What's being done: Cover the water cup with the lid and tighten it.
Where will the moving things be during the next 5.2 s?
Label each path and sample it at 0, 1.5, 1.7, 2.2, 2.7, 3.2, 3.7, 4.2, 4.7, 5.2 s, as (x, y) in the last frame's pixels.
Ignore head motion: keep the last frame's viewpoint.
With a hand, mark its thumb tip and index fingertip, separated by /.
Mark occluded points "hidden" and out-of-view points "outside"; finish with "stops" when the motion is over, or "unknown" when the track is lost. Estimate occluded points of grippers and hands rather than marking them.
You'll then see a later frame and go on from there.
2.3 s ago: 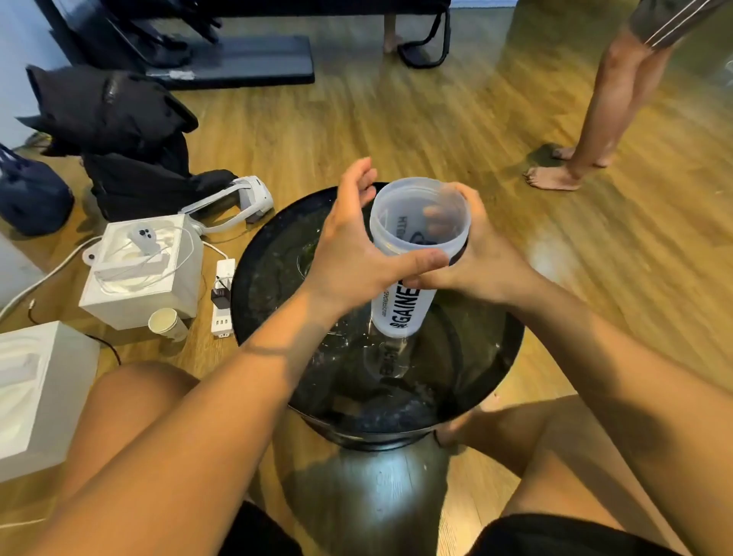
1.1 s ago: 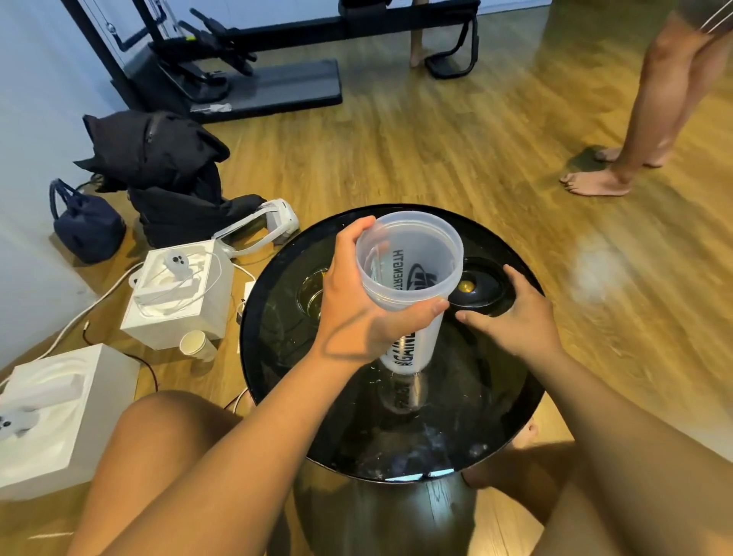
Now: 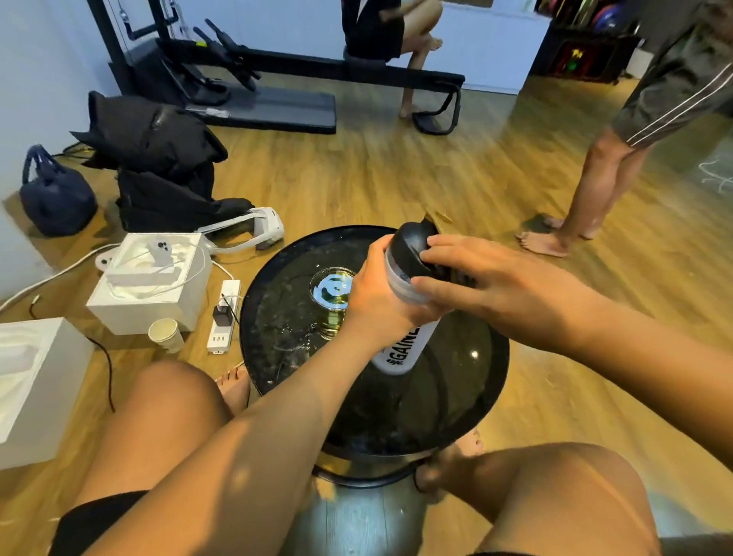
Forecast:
black lid with gold flip cap: (421, 251) (417, 255) (414, 255) (413, 256) (416, 264) (427, 262) (425, 263) (425, 265) (426, 262) (414, 264)
left hand: (454, 303)/(405, 238) (452, 303)/(398, 250) (450, 304)/(396, 254) (450, 312)/(396, 254) (452, 313)/(395, 258) (450, 313)/(397, 254) (451, 316)/(397, 254) (451, 314)/(394, 253) (453, 315)/(388, 242) (447, 313)/(397, 256)
right hand: (435, 298)/(412, 269) (407, 295)/(407, 215) (402, 297)/(405, 215) (395, 292)/(415, 212) (385, 243)/(419, 196) (447, 229)/(453, 231) (430, 239)/(488, 261) (406, 234)/(427, 224) (423, 264)/(398, 234) (386, 277)/(387, 229)

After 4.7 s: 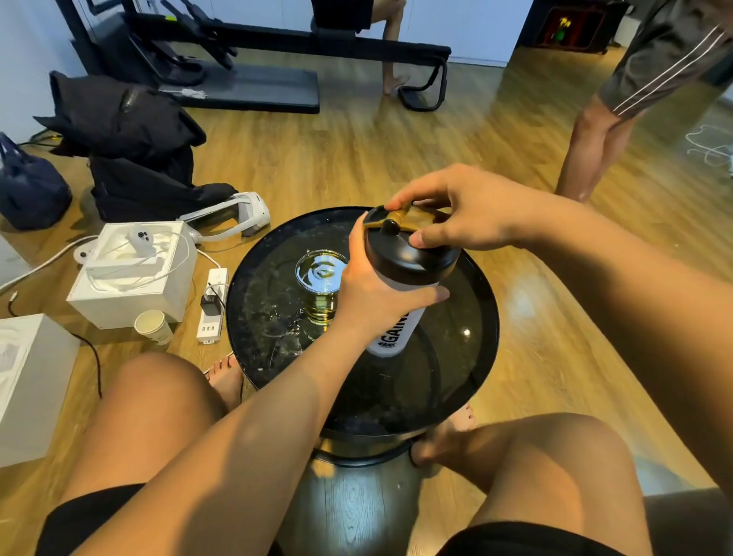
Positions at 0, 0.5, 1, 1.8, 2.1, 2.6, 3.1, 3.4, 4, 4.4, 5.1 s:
translucent plastic shaker cup: (397, 320) (395, 322) (404, 329) (412, 331) (408, 331) (409, 329) (409, 332) (410, 329) (411, 332) (413, 318) (413, 327)
black lid with gold flip cap: (412, 241) (400, 242) (414, 253) (435, 252) (428, 250) (432, 250) (426, 253) (432, 245) (429, 248) (442, 224) (439, 235)
left hand: (441, 294)/(373, 221) (435, 292)/(383, 236) (438, 306)/(398, 243) (445, 308)/(403, 239) (443, 306)/(403, 235) (452, 301)/(406, 236) (452, 303)/(403, 242) (451, 301)/(402, 240) (453, 299)/(403, 238) (447, 300)/(403, 228) (456, 306)/(408, 235)
right hand: (409, 243)/(382, 212) (371, 257)/(371, 208) (401, 248)/(384, 213) (423, 240)/(387, 187) (404, 240)/(418, 221) (407, 244)/(399, 222) (394, 241)/(403, 218) (408, 231)/(409, 207) (404, 228)/(412, 209) (418, 207)/(416, 186) (426, 204)/(425, 177)

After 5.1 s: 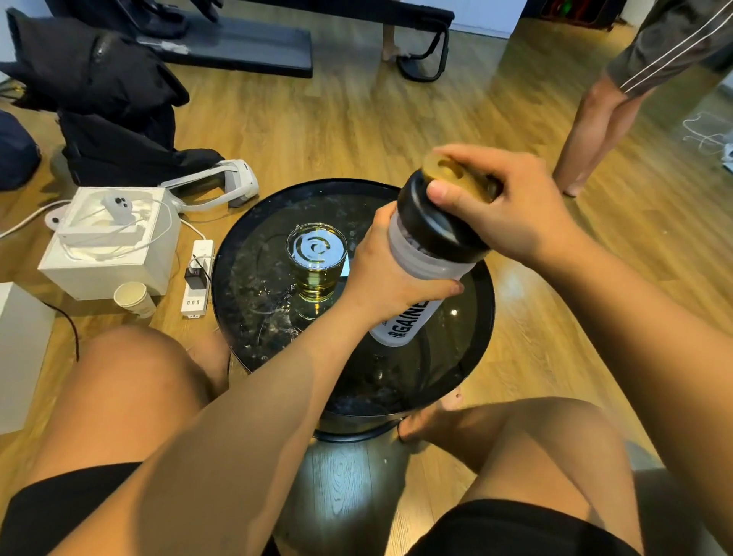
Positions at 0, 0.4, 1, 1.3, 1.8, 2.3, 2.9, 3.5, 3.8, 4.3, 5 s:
translucent plastic shaker cup: (411, 307) (412, 311) (413, 314) (414, 313) (416, 313) (414, 312) (414, 314) (411, 314) (410, 314) (412, 316) (426, 281)
black lid with gold flip cap: (447, 210) (435, 225) (431, 226) (433, 226) (439, 225) (440, 229) (432, 226) (429, 229) (434, 230) (434, 228) (460, 186)
left hand: (459, 287)/(409, 209) (457, 285)/(407, 214) (466, 286)/(407, 212) (463, 287)/(411, 218) (464, 286)/(415, 217) (461, 287)/(418, 224) (464, 289)/(411, 220) (464, 289)/(412, 223) (460, 293)/(404, 216) (467, 289)/(415, 224) (460, 292)/(413, 218)
right hand: (435, 174)/(434, 144) (413, 203)/(411, 176) (406, 193)/(428, 186) (414, 194)/(446, 210) (439, 180)/(467, 218) (432, 254)/(415, 187) (383, 206)/(447, 183) (386, 205)/(423, 191) (399, 235)/(403, 180) (381, 238)/(408, 237) (452, 164)/(441, 105)

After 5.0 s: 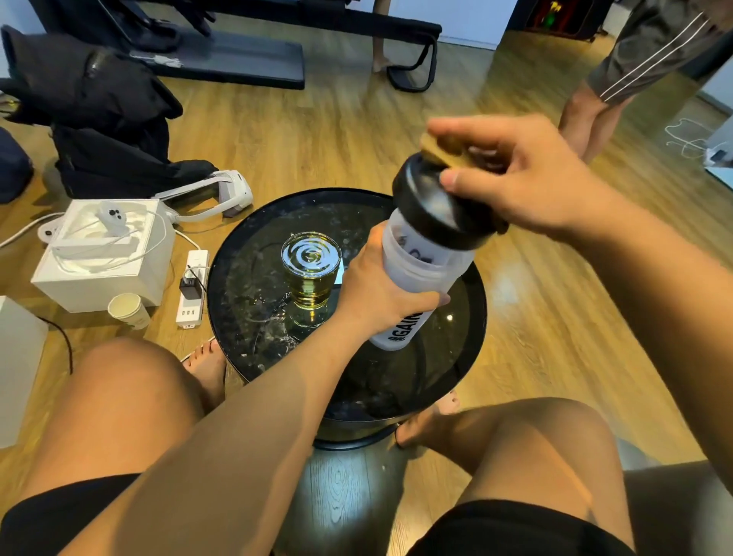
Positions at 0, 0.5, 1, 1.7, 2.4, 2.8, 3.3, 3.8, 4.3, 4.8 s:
translucent plastic shaker cup: (417, 287) (411, 311) (408, 314) (409, 315) (408, 323) (406, 321) (408, 321) (419, 293) (405, 309) (420, 289)
black lid with gold flip cap: (447, 195) (429, 230) stops
left hand: (450, 297)/(403, 226) (461, 288)/(392, 204) (457, 285)/(397, 219) (458, 283)/(400, 221) (436, 264)/(399, 231) (459, 282)/(397, 227) (453, 285)/(397, 227) (462, 287)/(403, 233) (441, 296)/(407, 225) (456, 279)/(398, 226)
right hand: (438, 175)/(427, 119) (416, 212)/(401, 173) (421, 212)/(409, 177) (420, 214)/(409, 179) (405, 242)/(459, 200) (417, 238)/(422, 187) (419, 240)/(466, 237) (405, 214)/(429, 167) (407, 223)/(412, 175) (414, 206)/(421, 163)

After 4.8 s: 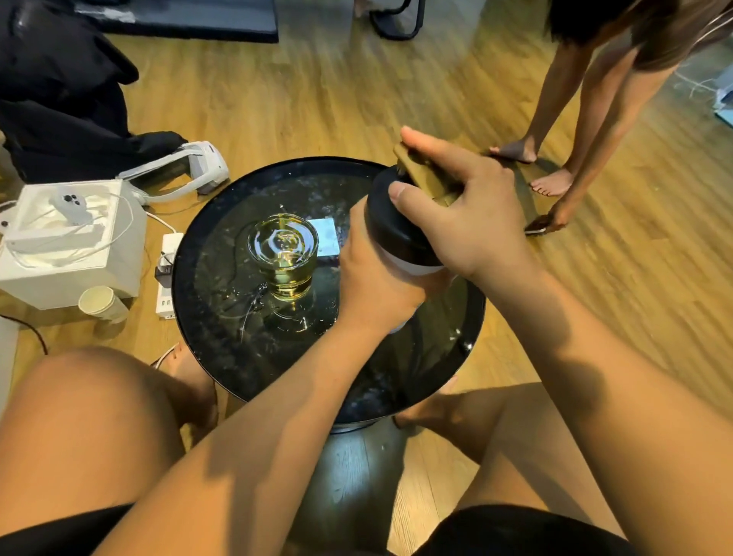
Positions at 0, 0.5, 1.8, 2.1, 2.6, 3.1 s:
translucent plastic shaker cup: (410, 277) (409, 263) (401, 249) (399, 249) (399, 248) (388, 245)
black lid with gold flip cap: (412, 213) (406, 203) (398, 193) stops
left hand: (450, 265)/(381, 204) (430, 261)/(368, 193) (442, 244)/(369, 187) (433, 239)/(365, 191) (428, 241)/(367, 189) (384, 241)/(347, 197)
right hand: (396, 181)/(403, 124) (398, 168)/(407, 117) (395, 154)/(404, 117) stops

